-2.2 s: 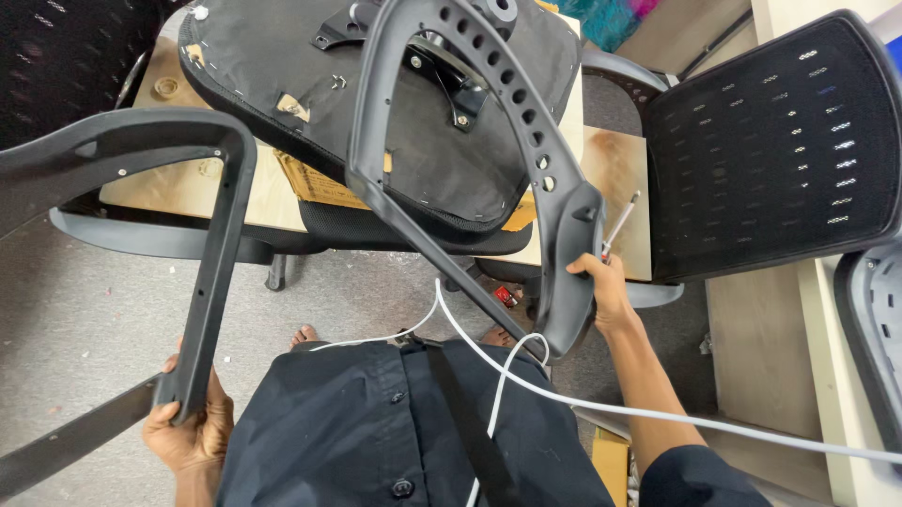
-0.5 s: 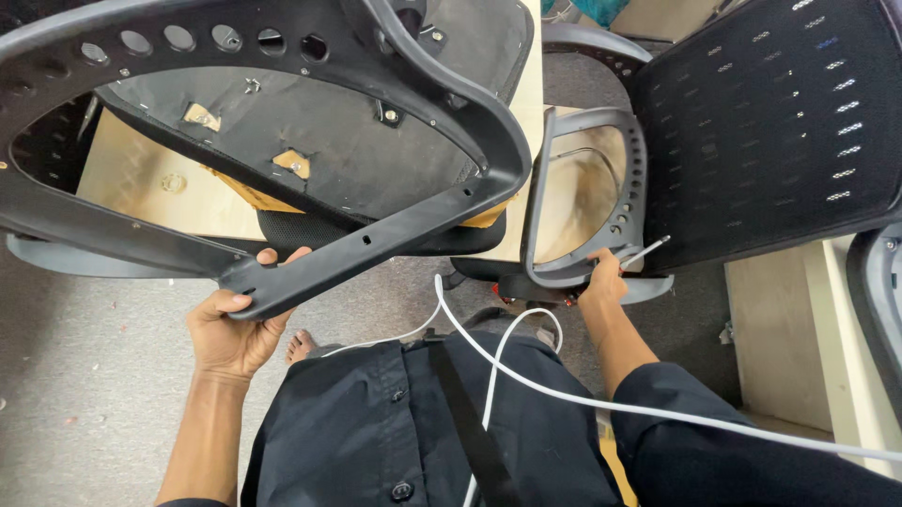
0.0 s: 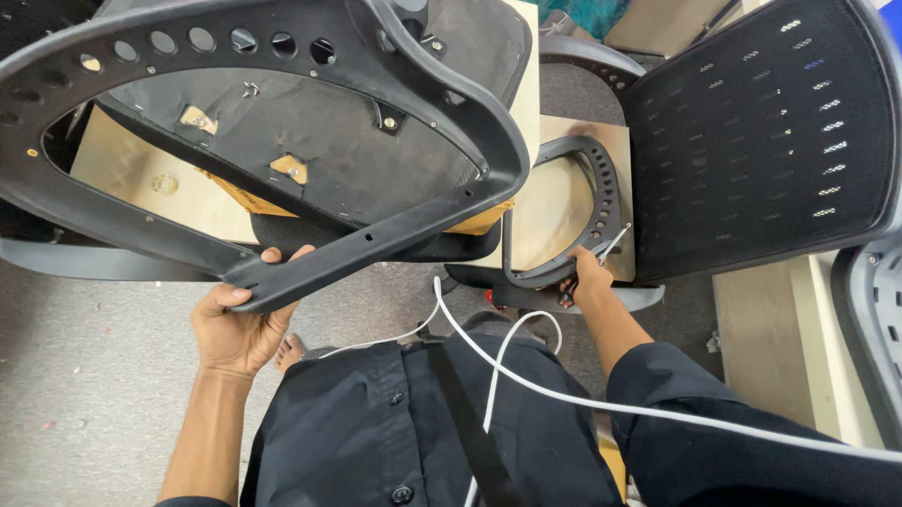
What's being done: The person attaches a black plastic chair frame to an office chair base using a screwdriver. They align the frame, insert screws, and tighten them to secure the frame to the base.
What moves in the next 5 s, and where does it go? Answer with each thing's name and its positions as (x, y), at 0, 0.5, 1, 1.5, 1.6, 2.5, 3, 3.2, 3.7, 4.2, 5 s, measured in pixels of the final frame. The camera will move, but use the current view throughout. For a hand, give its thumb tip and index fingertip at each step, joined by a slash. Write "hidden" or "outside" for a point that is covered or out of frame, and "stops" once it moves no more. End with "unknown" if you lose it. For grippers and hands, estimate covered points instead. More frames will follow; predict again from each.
black plastic armrest frame with holes: (296, 63) (325, 66) (342, 72) (328, 106) stops
black plastic armrest frame with holes: (598, 207) (603, 181) stops
red and black screwdriver: (598, 259) (605, 232) (580, 185) (511, 158) (494, 167) (462, 173) (461, 175) (458, 176) (508, 221) (511, 253) (509, 253)
left hand: (243, 292)/(270, 258) (270, 279)/(297, 251) (276, 249)/(300, 252) (235, 255)/(283, 262) (205, 250)/(268, 257) (144, 212)/(120, 182) (436, 200)/(431, 175) (442, 213)/(430, 189) (443, 215)/(441, 200) stops
right hand: (570, 250)/(573, 261) (583, 216)/(582, 228) (557, 174)/(550, 180) (512, 175)/(496, 151) (498, 188)/(496, 155) (464, 198)/(464, 168) (462, 199)/(465, 175) (459, 199)/(469, 176) (512, 236)/(501, 204) (519, 263)/(507, 238) (519, 262)/(498, 253)

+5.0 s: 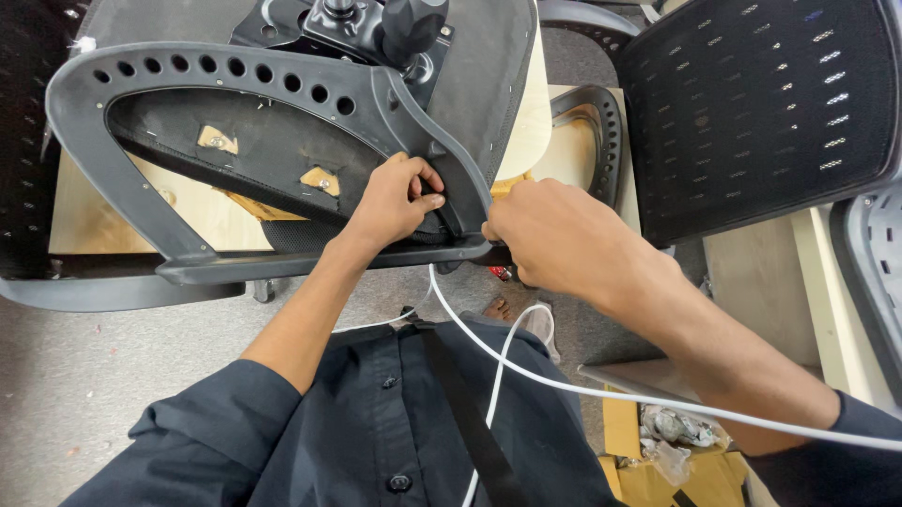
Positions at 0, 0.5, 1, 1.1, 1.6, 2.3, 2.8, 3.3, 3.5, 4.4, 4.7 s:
right hand: (522, 244)/(500, 237) (514, 239)/(517, 221) (526, 247)/(505, 240) (531, 246)/(493, 227) (513, 219)/(515, 211) (514, 234)/(505, 217) (526, 228)/(517, 205) (521, 237)/(509, 216) (519, 227)/(509, 211) (520, 221)/(529, 221) (522, 233)/(524, 206)

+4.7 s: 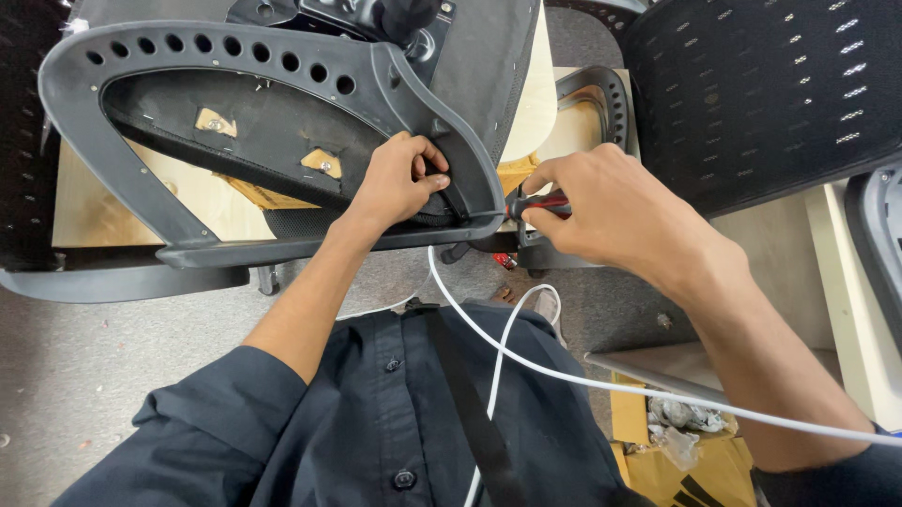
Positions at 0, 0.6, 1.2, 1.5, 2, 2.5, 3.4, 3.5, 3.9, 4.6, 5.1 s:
right hand: (530, 213)/(531, 186) (524, 193)/(534, 191) (518, 202)/(516, 173) (531, 187)/(522, 166) (527, 209)/(525, 146) (520, 190)/(515, 164) (518, 203)/(516, 179) (515, 207)/(517, 185) (525, 196)/(527, 194) (526, 207)/(541, 205) (522, 207)/(509, 142)

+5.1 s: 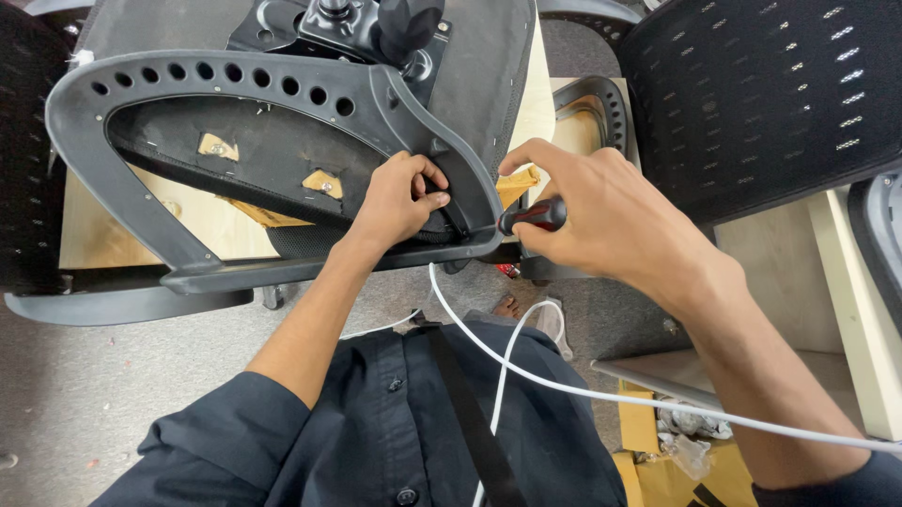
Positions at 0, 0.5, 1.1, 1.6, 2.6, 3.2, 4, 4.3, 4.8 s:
right hand: (521, 228)/(506, 165) (511, 212)/(510, 185) (513, 228)/(507, 183) (518, 225)/(509, 193) (530, 237)/(514, 208) (510, 222)/(497, 183) (509, 228)/(512, 206) (508, 246)/(497, 211) (507, 229)/(507, 202)

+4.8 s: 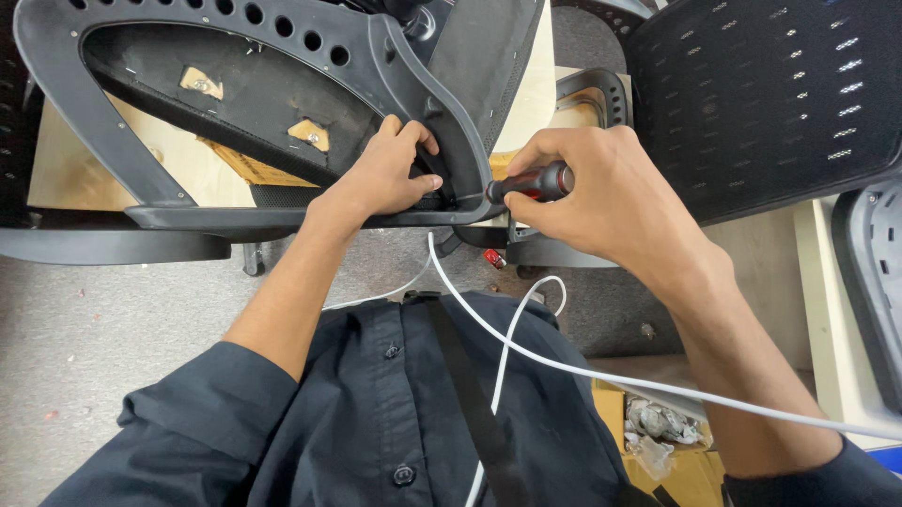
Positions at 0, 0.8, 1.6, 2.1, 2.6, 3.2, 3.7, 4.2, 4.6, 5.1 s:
red and black screwdriver: (512, 187) (524, 192) (525, 193) (529, 186) (533, 173) (534, 142) (504, 141) stops
left hand: (437, 186)/(430, 149) (442, 193)/(441, 182) (433, 188)/(442, 178) (434, 187)/(442, 175) (446, 198)/(445, 178) (444, 183)/(439, 171) (426, 189)/(428, 176) (291, 102)/(284, 102) (246, 74)/(244, 62) (195, 207)/(65, 187)
right hand: (513, 196)/(515, 169) (523, 200)/(523, 163) (515, 205)/(520, 174) (535, 187)/(544, 171) (538, 174)/(545, 154) (546, 140)/(553, 127) (501, 137)/(506, 133) stops

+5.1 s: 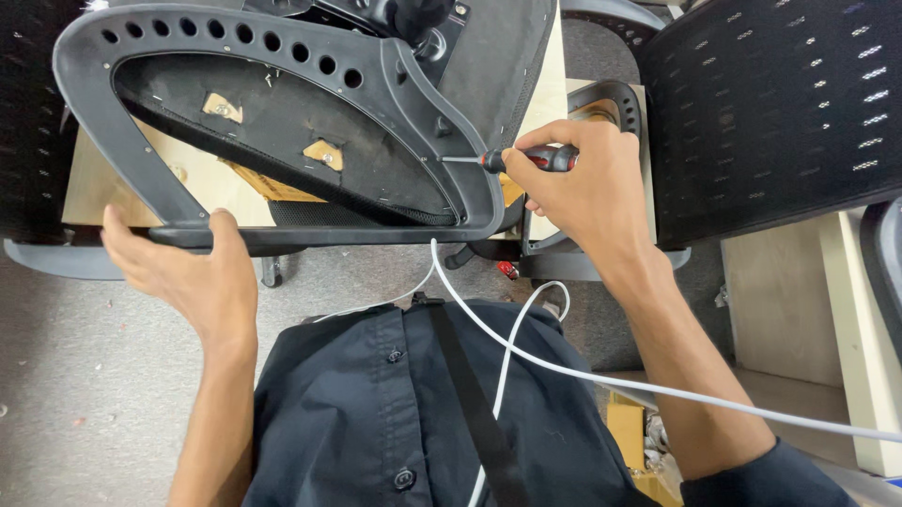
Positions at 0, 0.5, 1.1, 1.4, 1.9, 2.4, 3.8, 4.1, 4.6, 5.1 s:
black plastic armrest frame with holes: (314, 72) (316, 77) (362, 94) (360, 96) (356, 97) (349, 98) stops
red and black screwdriver: (507, 161) (500, 170) (482, 184) (471, 204) (464, 221) (463, 220) (470, 213) (470, 214) (462, 211) (454, 223)
left hand: (214, 221)/(95, 202) (244, 217)/(269, 216) (220, 187)/(246, 191) (220, 193)/(243, 197) (217, 177)/(228, 190) (218, 202)/(93, 157) (394, 187)/(385, 179) stops
right hand: (508, 156)/(514, 153) (499, 169)/(507, 160) (479, 196)/(493, 166) (462, 211)/(475, 184) (453, 234)/(458, 211) (446, 229)/(455, 204) (457, 221)/(467, 195) (457, 222)/(467, 198) (448, 224)/(454, 195) (470, 246)/(443, 232)

